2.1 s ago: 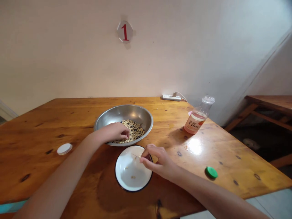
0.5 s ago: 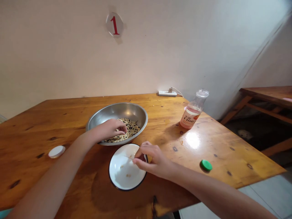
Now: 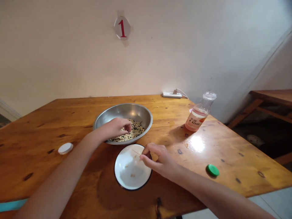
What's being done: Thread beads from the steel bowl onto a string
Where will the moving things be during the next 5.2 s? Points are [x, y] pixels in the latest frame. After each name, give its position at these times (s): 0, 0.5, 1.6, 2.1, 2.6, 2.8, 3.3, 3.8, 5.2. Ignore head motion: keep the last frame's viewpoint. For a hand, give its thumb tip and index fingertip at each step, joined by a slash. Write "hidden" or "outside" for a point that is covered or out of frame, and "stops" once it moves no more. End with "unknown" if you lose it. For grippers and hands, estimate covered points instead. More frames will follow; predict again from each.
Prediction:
thin string: [136, 153] [136, 155] [148, 152] [153, 109] [164, 153] [146, 144] [138, 141] [134, 141] [132, 135]
small cream bead: hidden hidden [125, 126] [119, 131] [110, 139] [111, 134] [113, 133] [113, 130] [124, 132]
left hand: [127, 132]/[129, 134] [122, 132]/[125, 134] [126, 128]/[127, 129] [120, 133]/[117, 126] [113, 146]/[102, 135] [116, 144]/[102, 135] [118, 143]/[105, 133] [120, 140]/[103, 132] [126, 137]/[129, 121]
right hand: [140, 158]/[145, 165] [139, 158]/[145, 164] [149, 144]/[154, 152] [166, 113]/[182, 140] unknown

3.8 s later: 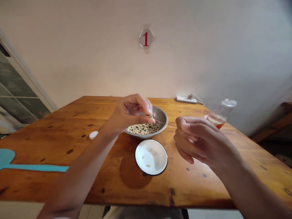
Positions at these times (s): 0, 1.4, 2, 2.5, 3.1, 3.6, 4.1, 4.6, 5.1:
thin string: [167, 124] [162, 122] [157, 121] [151, 124] [150, 126] [149, 133] [148, 135] [146, 137] hidden
small cream bead: [151, 116] [156, 119] [151, 118] [147, 121] [146, 124] [146, 130] [144, 130] [143, 130] [139, 126]
left hand: [155, 123]/[145, 116] [157, 123]/[160, 111] [152, 123]/[155, 113] [147, 124]/[149, 117] [145, 125]/[144, 124] [146, 131]/[144, 129] [143, 132]/[142, 130] [143, 133]/[142, 131] [139, 127]/[137, 126]
right hand: [180, 123]/[197, 142] [169, 121]/[180, 134] [163, 120]/[169, 130] [154, 123]/[158, 133] [153, 126]/[157, 135] [152, 134]/[151, 143] [151, 136]/[149, 145] [149, 139]/[147, 148] [147, 159]/[152, 161]

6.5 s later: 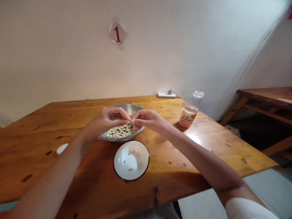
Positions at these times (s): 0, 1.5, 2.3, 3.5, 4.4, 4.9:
left hand: [130, 123]/[129, 121] [129, 123]/[126, 111] [130, 125]/[128, 119] [128, 131]/[124, 127] [113, 121]/[105, 118] [119, 127]/[111, 123]
right hand: [129, 122]/[132, 124] [132, 122]/[139, 123] [130, 122]/[135, 124] [128, 127]/[129, 132] [130, 157]/[128, 161] [117, 149]/[115, 144]

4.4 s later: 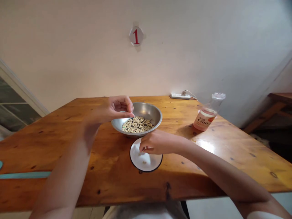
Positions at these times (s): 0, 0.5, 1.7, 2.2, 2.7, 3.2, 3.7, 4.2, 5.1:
thin string: hidden hidden [151, 122] [151, 122] [151, 121] [152, 121] [151, 120] [149, 120] [150, 115]
left hand: [134, 116]/[127, 112] [139, 121]/[132, 117] [148, 126]/[143, 117] [149, 127]/[147, 107] [148, 127]/[148, 108] [149, 124]/[148, 108] [147, 124]/[151, 112] [145, 121]/[151, 115] [149, 118]/[146, 117]
right hand: [145, 150]/[142, 154] [136, 141]/[133, 137] [154, 120]/[156, 132] [158, 121]/[157, 134] [157, 120]/[156, 134] [158, 120]/[158, 133] [155, 121]/[156, 132] [152, 122]/[154, 130] [152, 112]/[152, 120]

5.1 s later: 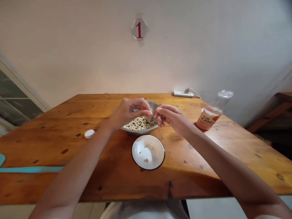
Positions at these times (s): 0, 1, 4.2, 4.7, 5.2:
thin string: [154, 113] [157, 107] hidden hidden hidden
left hand: [152, 116]/[150, 114] [158, 110]/[157, 105] [139, 124]/[146, 125] [138, 120]/[149, 121] [138, 122]/[140, 121]

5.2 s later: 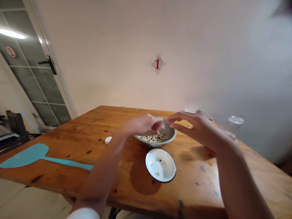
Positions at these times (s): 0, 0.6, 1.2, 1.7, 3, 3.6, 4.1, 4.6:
thin string: hidden [160, 120] hidden hidden [171, 114] [168, 117] [164, 117] [162, 118]
left hand: [156, 134]/[157, 133] [161, 122]/[157, 120] [147, 146]/[150, 142] [147, 140]/[150, 140] [160, 130]/[160, 134] [163, 117]/[163, 119] [162, 114]/[164, 115] [161, 116]/[165, 116]

